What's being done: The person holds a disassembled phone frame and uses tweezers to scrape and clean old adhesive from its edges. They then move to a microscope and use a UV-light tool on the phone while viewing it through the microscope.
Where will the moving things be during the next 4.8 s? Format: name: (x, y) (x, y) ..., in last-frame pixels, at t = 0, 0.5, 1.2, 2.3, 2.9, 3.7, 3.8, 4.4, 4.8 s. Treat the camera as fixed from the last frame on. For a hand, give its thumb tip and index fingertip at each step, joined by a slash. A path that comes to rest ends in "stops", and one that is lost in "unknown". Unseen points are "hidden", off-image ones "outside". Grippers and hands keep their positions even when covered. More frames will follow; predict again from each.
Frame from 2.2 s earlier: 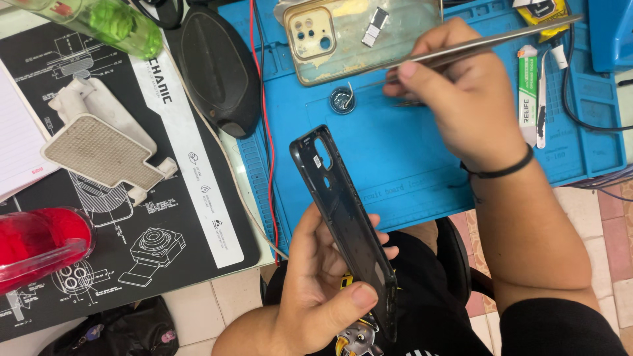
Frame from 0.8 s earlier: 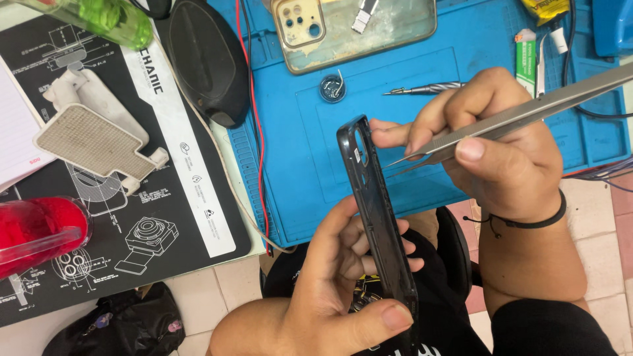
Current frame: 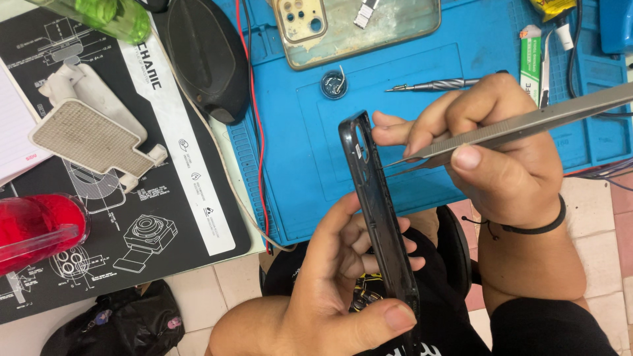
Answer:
black phone back frame: (380, 218) (379, 219) (379, 220) (376, 221) (376, 222) (378, 220) (378, 220) (378, 222) (340, 225)
metal tweezers: (500, 133) (501, 134) (504, 135) (500, 138) (499, 139) (500, 138) (500, 138) (504, 123) (481, 39)
left hand: (399, 317)/(358, 193) (397, 320)/(357, 196) (397, 321)/(354, 197) (392, 323)/(355, 197) (393, 322)/(350, 199) (393, 320)/(354, 199) (393, 320)/(354, 199) (396, 323)/(359, 198) (357, 295)/(325, 192)
right hand: (465, 149)/(465, 138) (462, 150)/(462, 139) (464, 152)/(464, 143) (464, 156)/(464, 143) (462, 155)/(461, 146) (467, 153)/(467, 144) (467, 151)/(468, 143) (486, 134)/(478, 132) (416, 56)/(430, 49)

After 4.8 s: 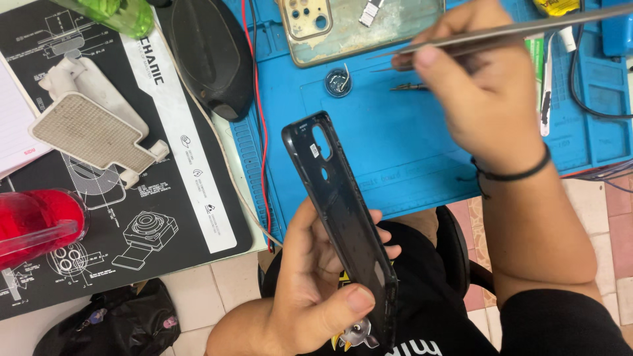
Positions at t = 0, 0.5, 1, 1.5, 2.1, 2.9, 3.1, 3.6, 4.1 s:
black phone back frame: (344, 222) (341, 220) (342, 221) (342, 221) (348, 211) (372, 219) stops
metal tweezers: (490, 38) (427, 51) (419, 57) (416, 58) (500, 67) (500, 123) (501, 127) (495, 132) (494, 132)
left hand: (361, 293)/(329, 189) (356, 293)/(324, 189) (355, 293)/(325, 187) (356, 291)/(327, 189) (366, 296)/(331, 184) (386, 318)/(350, 195) stops
right hand: (424, 53)/(438, 46) (376, 68)/(392, 63) (370, 72)/(385, 65) (369, 73)/(383, 66) (477, 77)/(477, 80) (472, 138)/(466, 132) (467, 144)/(464, 136) (458, 148)/(460, 139) (457, 148)/(458, 139)

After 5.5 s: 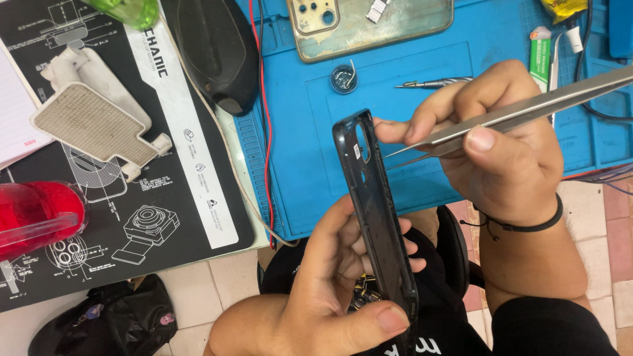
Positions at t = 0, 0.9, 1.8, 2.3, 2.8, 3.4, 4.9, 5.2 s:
black phone back frame: (376, 217) (377, 216) (378, 217) (378, 217) (339, 224) (314, 203) (267, 181) (300, 176)
metal tweezers: (504, 118) (497, 127) (495, 128) (495, 128) (488, 141) (425, 139) stops
left hand: (389, 317)/(355, 194) (390, 319)/(355, 194) (390, 319)/(355, 196) (389, 320)/(356, 195) (352, 290)/(321, 186) (316, 244)/(300, 171) (277, 193)/(274, 150) (307, 186)/(312, 149)
right hand: (475, 128)/(472, 128) (465, 133)/(468, 127) (463, 133)/(467, 127) (464, 130)/(468, 126) (460, 149)/(476, 152) (471, 161)/(478, 149) outside outside

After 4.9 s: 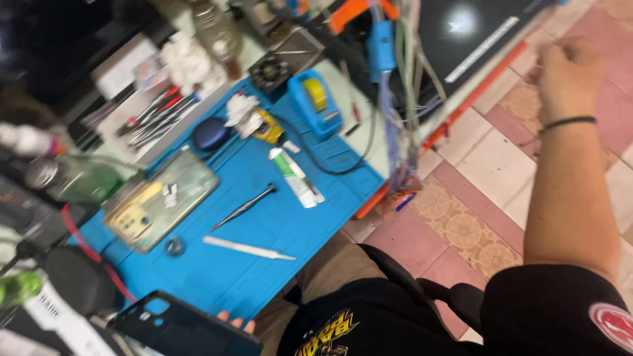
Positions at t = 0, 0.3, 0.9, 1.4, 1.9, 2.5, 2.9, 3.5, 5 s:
black phone back frame: (183, 331) (215, 307) (349, 322) (477, 256) (567, 135) (539, 39) (522, 19) (512, 13) (517, 7)
left hand: (189, 339)/(186, 300) (219, 314)/(221, 277) (338, 321)/(341, 274) (500, 273)/(445, 241) (590, 147)/(532, 129) (565, 37)/(505, 45) (544, 15)/(484, 34) (535, 8)/(480, 27) (539, 1)/(482, 21)
right hand: (541, 37)/(545, 36) outside/(550, 21) outside outside outside outside outside outside outside

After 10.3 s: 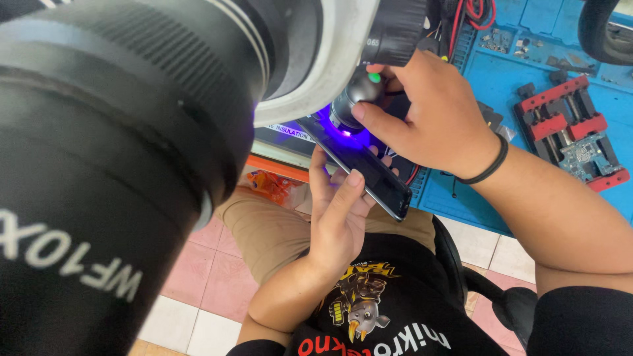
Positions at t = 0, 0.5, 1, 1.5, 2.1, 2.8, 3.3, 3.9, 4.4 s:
small gray UV lamp with green button: (356, 100) (359, 100) (359, 100) (369, 106) stops
right hand: (359, 115)/(374, 72) (362, 113)/(376, 69) (362, 111)/(377, 67) (372, 116)/(390, 77) (380, 119)/(398, 77) (379, 120)/(396, 78) (378, 121)/(394, 77) (377, 122)/(395, 77) (378, 120)/(391, 71)

